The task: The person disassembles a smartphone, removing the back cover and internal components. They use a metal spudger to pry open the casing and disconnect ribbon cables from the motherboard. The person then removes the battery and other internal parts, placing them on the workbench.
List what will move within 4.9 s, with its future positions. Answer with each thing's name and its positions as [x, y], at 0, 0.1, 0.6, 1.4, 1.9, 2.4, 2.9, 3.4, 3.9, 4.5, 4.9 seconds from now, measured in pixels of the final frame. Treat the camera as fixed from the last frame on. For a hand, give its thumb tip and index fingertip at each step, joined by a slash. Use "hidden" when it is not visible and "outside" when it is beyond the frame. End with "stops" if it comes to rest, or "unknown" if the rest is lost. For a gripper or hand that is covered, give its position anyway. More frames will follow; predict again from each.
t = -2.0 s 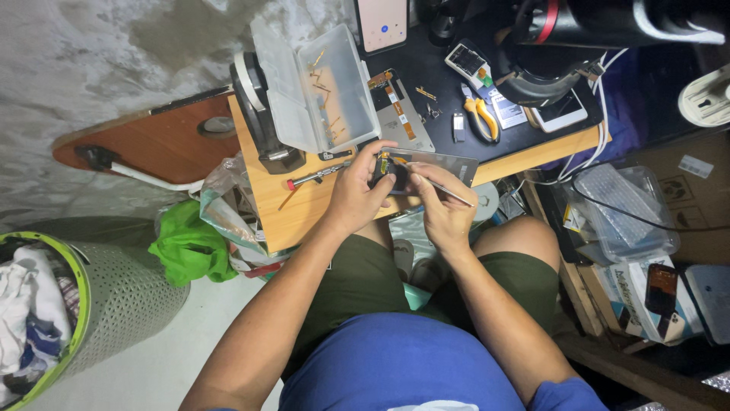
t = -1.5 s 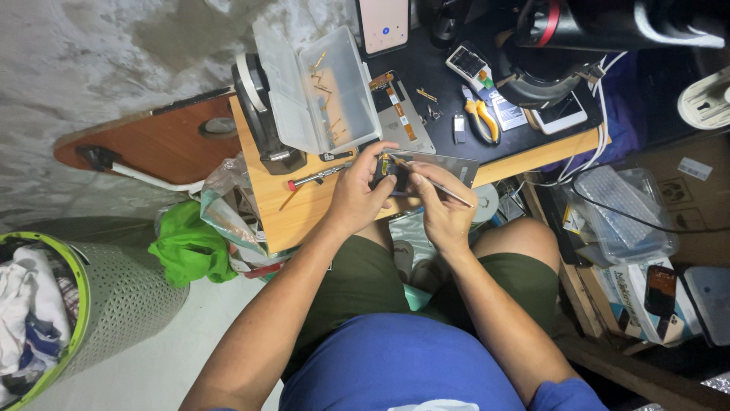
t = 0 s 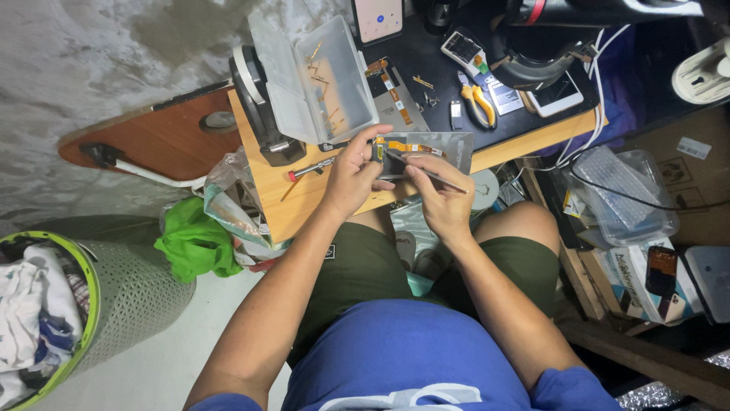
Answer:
thin metal spudger tool: [428, 174] [428, 174] [428, 175] [428, 174] [437, 163] [438, 160] [449, 160] [441, 162] [438, 159] [439, 157] [446, 154]
left hand: [378, 167]/[389, 126] [378, 166]/[388, 127] [376, 165]/[388, 127] [374, 164]/[389, 127] [375, 165]/[390, 127] [378, 163]/[392, 127] [381, 149]/[390, 130] [372, 137]/[391, 130] [374, 146]/[391, 131] [384, 160]/[394, 128] [386, 160]/[393, 125]
right hand: [411, 170]/[410, 159] [410, 170]/[409, 160] [410, 172]/[408, 163] [407, 170]/[406, 162] [416, 157]/[410, 151] [423, 153]/[418, 148] [430, 154]/[425, 151] [417, 158]/[413, 153] [418, 155]/[413, 149] [424, 152]/[418, 148] [434, 149]/[430, 145]

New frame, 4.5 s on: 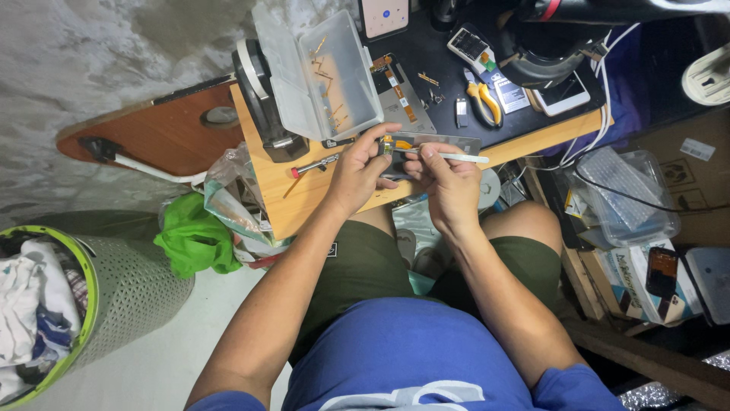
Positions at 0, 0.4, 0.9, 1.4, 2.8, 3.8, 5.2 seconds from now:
phone display panel with orange ribbon cable: [422, 147] [424, 148] [427, 149] [423, 153] [427, 151] [434, 154] [399, 95]
thin metal spudger tool: [445, 155] [451, 152] [450, 161] [480, 163] [489, 155] [499, 146] [500, 156]
left hand: [389, 157]/[399, 126] [391, 157]/[399, 123] [394, 153]/[399, 150] [392, 146]/[397, 149] [235, 190]/[241, 188] [411, 160]/[411, 148] [402, 122]/[396, 110]
right hand: [430, 150]/[423, 146] [439, 147]/[435, 143] [432, 158]/[426, 152] [474, 152]/[457, 149] [467, 158]/[464, 162] [476, 147]/[487, 133] [503, 142]/[470, 143]

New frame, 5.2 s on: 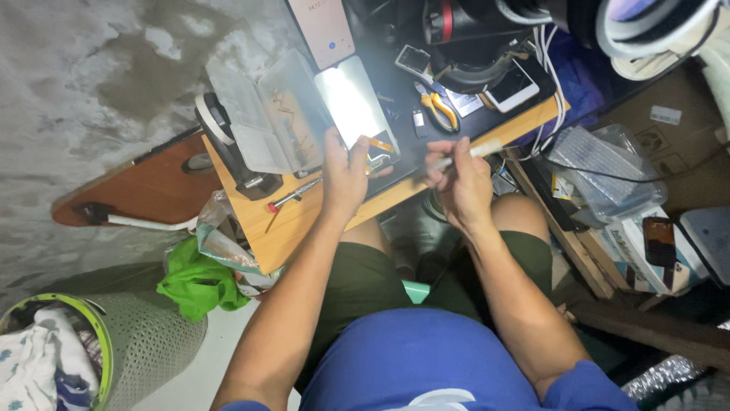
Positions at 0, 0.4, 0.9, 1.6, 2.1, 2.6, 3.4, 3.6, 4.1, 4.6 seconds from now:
phone display panel with orange ribbon cable: [356, 114] [354, 110] [349, 116] [348, 115] [346, 120] [360, 130] [401, 131] [406, 134] stops
thin metal spudger tool: [465, 156] [437, 169] [427, 173] [421, 169] [411, 180] [426, 200] [461, 169] [464, 165] [465, 160] [464, 158]
left hand: [363, 139]/[358, 128] [377, 143]/[360, 130] [366, 138]/[354, 129] [372, 143]/[361, 133] [372, 140]/[364, 139] [381, 153]/[377, 155] [396, 157]/[398, 148] [397, 163]/[399, 155] [398, 168]/[402, 155] [397, 169]/[401, 158]
right hand: [466, 143]/[435, 149] [415, 163]/[412, 153] [410, 166]/[404, 154] [409, 162]/[406, 149] [395, 166]/[398, 153] [407, 179]/[410, 167] [435, 169]/[436, 163] [439, 167]/[439, 162] [444, 158]/[443, 158] [439, 159]/[438, 158]

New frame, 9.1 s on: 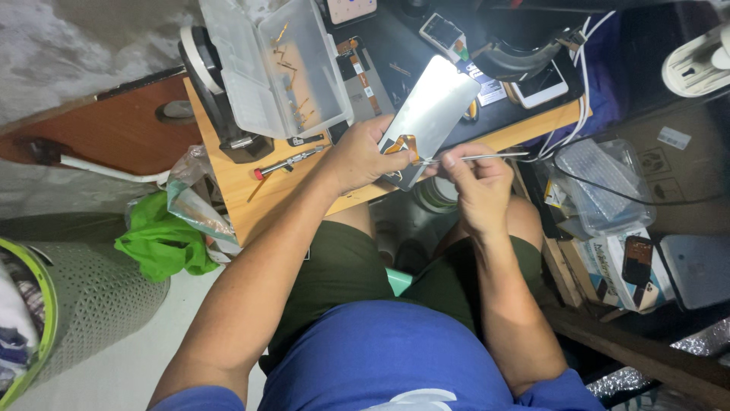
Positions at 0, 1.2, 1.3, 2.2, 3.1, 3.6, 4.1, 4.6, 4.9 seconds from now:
phone display panel with orange ribbon cable: [428, 120] [428, 119] [427, 119] [427, 120] [426, 121] [420, 113] [396, 116] [409, 119] [415, 123]
thin metal spudger tool: [477, 158] [479, 152] [484, 150] [479, 152] [476, 157] [482, 172] [461, 159] [453, 161] [467, 155]
left hand: [413, 155]/[413, 142] [412, 138]/[416, 133] [411, 138]/[415, 134] [413, 146]/[414, 138] [411, 147]/[412, 139] [408, 133]/[412, 133] [405, 133]/[405, 127] [411, 149]/[404, 112] [401, 121]/[404, 122]
right hand: [449, 157]/[447, 156] [451, 153]/[451, 150] [462, 150]/[459, 148] [455, 153]/[454, 150] [445, 158]/[445, 154] [443, 161]/[444, 158] [436, 159]/[436, 146] [424, 163]/[427, 157] [433, 162]/[437, 158]

